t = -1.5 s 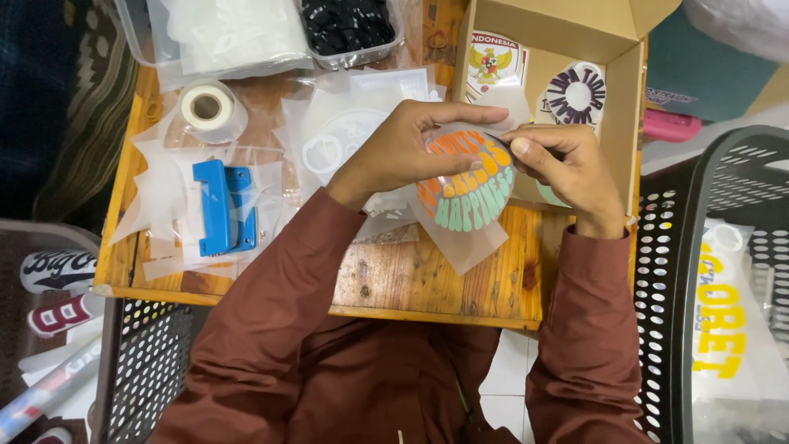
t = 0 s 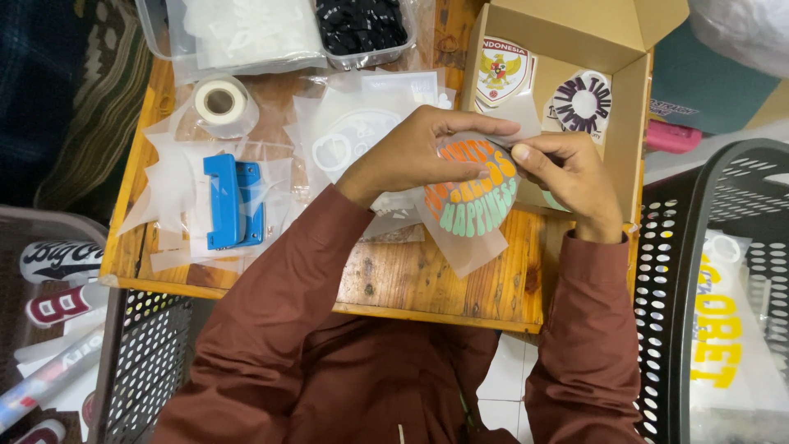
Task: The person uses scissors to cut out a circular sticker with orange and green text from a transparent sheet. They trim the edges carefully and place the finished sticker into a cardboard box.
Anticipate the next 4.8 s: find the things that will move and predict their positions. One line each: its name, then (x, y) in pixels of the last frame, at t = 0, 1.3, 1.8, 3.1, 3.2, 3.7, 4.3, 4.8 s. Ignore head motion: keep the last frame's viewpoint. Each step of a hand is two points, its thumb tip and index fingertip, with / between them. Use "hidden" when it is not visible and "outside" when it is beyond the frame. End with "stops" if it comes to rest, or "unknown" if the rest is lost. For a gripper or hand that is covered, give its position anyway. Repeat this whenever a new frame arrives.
left hand: (488, 171)/(515, 124) (489, 159)/(508, 120) (488, 162)/(509, 123) (484, 171)/(508, 136) (484, 172)/(509, 136) (484, 175)/(511, 142) (482, 159)/(505, 131) (482, 162)/(507, 133)

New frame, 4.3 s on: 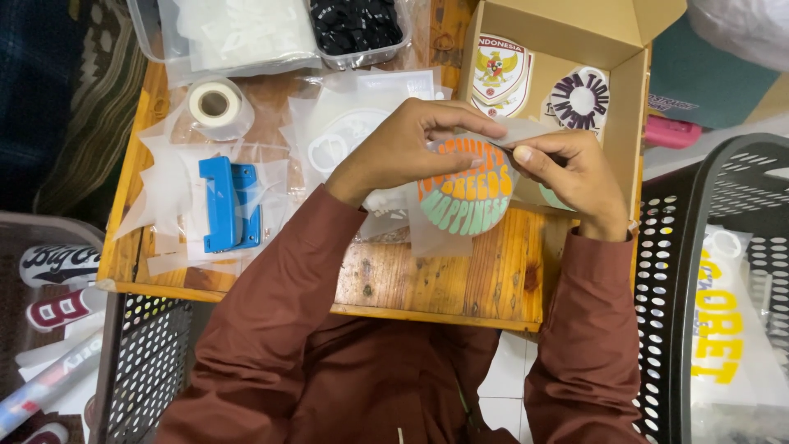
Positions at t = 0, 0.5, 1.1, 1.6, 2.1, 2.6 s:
transparent sheet with round orange and green text sticker: (465, 186) (465, 188) (466, 193) (464, 195) (481, 152) (485, 147)
small dark scissors: (513, 149) (513, 150) (511, 154) (508, 156) (528, 125) (533, 122)
left hand: (478, 159)/(501, 130) (479, 162)/(503, 132) (482, 170)/(507, 140) (481, 173)/(505, 144) (489, 141)/(492, 101) (502, 131)/(499, 119)
right hand: (520, 151)/(503, 156) (517, 151)/(499, 156) (509, 154)/(500, 168) (509, 158)/(501, 169) (538, 127)/(520, 123) (543, 122)/(524, 114)

